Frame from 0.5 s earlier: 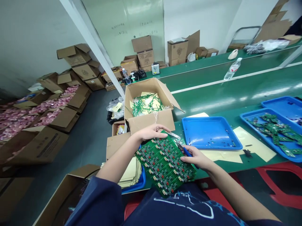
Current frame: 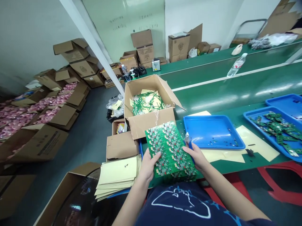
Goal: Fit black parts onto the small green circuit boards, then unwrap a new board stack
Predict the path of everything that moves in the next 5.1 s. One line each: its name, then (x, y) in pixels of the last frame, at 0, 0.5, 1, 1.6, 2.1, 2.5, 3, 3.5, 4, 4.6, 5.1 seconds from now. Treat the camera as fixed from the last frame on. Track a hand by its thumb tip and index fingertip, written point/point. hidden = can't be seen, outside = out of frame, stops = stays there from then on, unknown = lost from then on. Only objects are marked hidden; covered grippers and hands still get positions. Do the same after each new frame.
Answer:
green circuit board panel: (170, 153) (152, 139) (154, 140) (150, 137) (152, 140) (151, 140) (142, 136) (142, 135) (129, 131) (127, 130) (118, 124)
blue-handled cutting pliers: (190, 144) (182, 151) (183, 151) (180, 143) (179, 132) (176, 127) (177, 140) (173, 134) (165, 114) (163, 131) (159, 125)
left hand: (160, 154)/(157, 146) (144, 143)/(139, 136) (147, 143)/(142, 137) (149, 146)/(143, 142) (150, 148)/(144, 143) (147, 147)/(140, 141) (136, 143)/(130, 137) (141, 146)/(135, 140) (128, 138)/(121, 135) (123, 137)/(117, 134) (123, 135)/(113, 133)
right hand: (183, 147)/(179, 142) (182, 151)/(176, 150) (182, 147)/(183, 157) (175, 143)/(171, 141) (176, 132)/(174, 138) (174, 128)/(168, 130) (173, 140)/(166, 142) (170, 135)/(173, 143) (162, 116)/(166, 121) (158, 131)/(160, 135) (154, 125)/(156, 130)

